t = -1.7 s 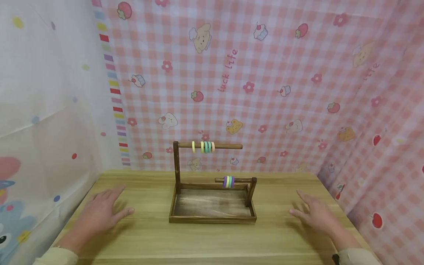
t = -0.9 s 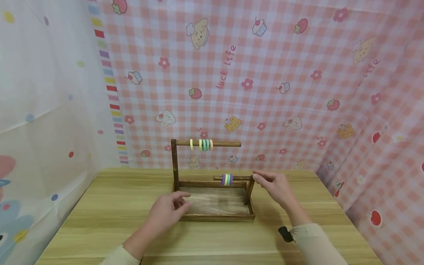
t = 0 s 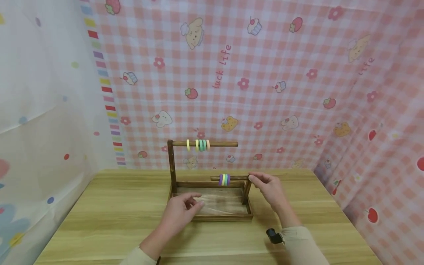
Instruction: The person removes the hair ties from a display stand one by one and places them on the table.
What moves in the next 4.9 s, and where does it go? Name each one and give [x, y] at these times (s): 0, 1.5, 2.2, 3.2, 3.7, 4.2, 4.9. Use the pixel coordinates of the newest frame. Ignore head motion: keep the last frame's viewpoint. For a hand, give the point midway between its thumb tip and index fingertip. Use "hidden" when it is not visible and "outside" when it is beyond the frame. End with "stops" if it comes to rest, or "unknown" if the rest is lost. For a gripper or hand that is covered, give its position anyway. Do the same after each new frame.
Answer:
purple hair tie: [221, 180] [221, 180] [221, 179] [215, 180] [208, 178] [198, 181] [207, 198]
left hand: [203, 196] [220, 183] [221, 182] [214, 181] [208, 181] [198, 185] [204, 199]

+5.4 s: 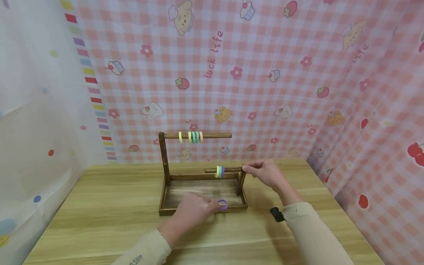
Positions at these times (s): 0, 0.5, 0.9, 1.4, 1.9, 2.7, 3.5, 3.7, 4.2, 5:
purple hair tie: [223, 205] [239, 218] [243, 221] [243, 218] [246, 223] stops
left hand: [216, 204] [233, 215] [231, 218] [240, 218] [243, 217] [237, 200] [218, 178] [218, 178] [220, 177] [217, 177]

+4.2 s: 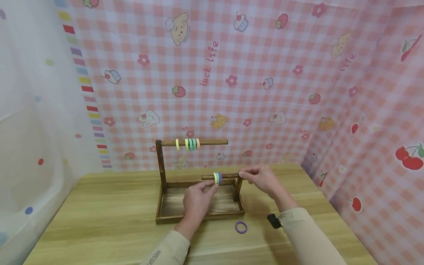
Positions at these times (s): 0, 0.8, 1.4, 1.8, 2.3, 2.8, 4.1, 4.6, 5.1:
yellow hair tie: [215, 178] [210, 178] [202, 178] [197, 183] [212, 204] [221, 218] [229, 226] stops
left hand: [216, 181] [212, 181] [205, 180] [201, 185] [214, 206] [222, 221] [230, 226] [231, 219] [219, 202]

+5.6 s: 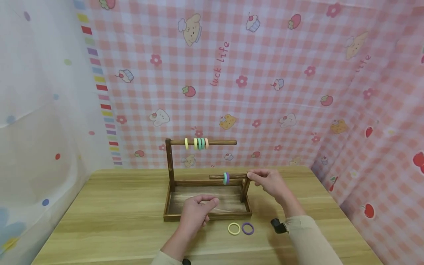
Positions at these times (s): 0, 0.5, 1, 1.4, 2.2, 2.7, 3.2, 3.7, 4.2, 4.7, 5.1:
green hair tie: [225, 178] [225, 178] [225, 178] [225, 178] [225, 178] [226, 178] [223, 178] [220, 178] [217, 177] [215, 177] [213, 177]
left hand: [217, 195] [216, 192] [220, 184] [223, 182] [226, 181] [227, 181] [224, 180] [221, 180] [218, 180] [215, 181] [214, 181]

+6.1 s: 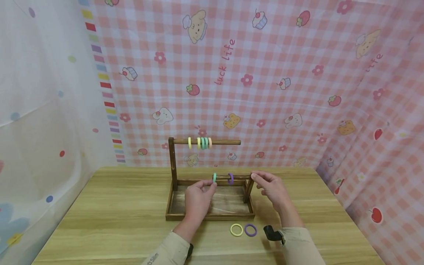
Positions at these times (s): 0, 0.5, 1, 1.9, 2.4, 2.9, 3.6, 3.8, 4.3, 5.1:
green hair tie: [215, 177] [213, 178] [208, 180] [220, 203] [223, 226] [225, 228] stops
left hand: [215, 181] [214, 181] [210, 182] [219, 206] [221, 228] [223, 229] [227, 210] [226, 198] [228, 187] [233, 181]

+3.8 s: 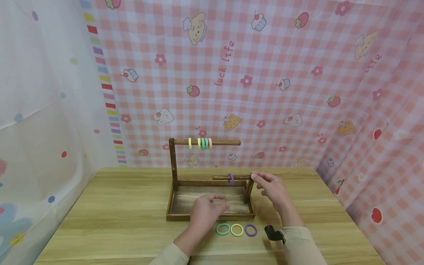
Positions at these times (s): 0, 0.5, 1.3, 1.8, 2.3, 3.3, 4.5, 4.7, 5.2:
purple hair tie: [231, 179] [231, 179] [231, 179] [229, 179] [223, 179] [211, 178] [208, 224] [208, 228] [213, 228]
left hand: [226, 198] [228, 187] [233, 181] [231, 181] [224, 180] [212, 180] [210, 225] [210, 228] [213, 229]

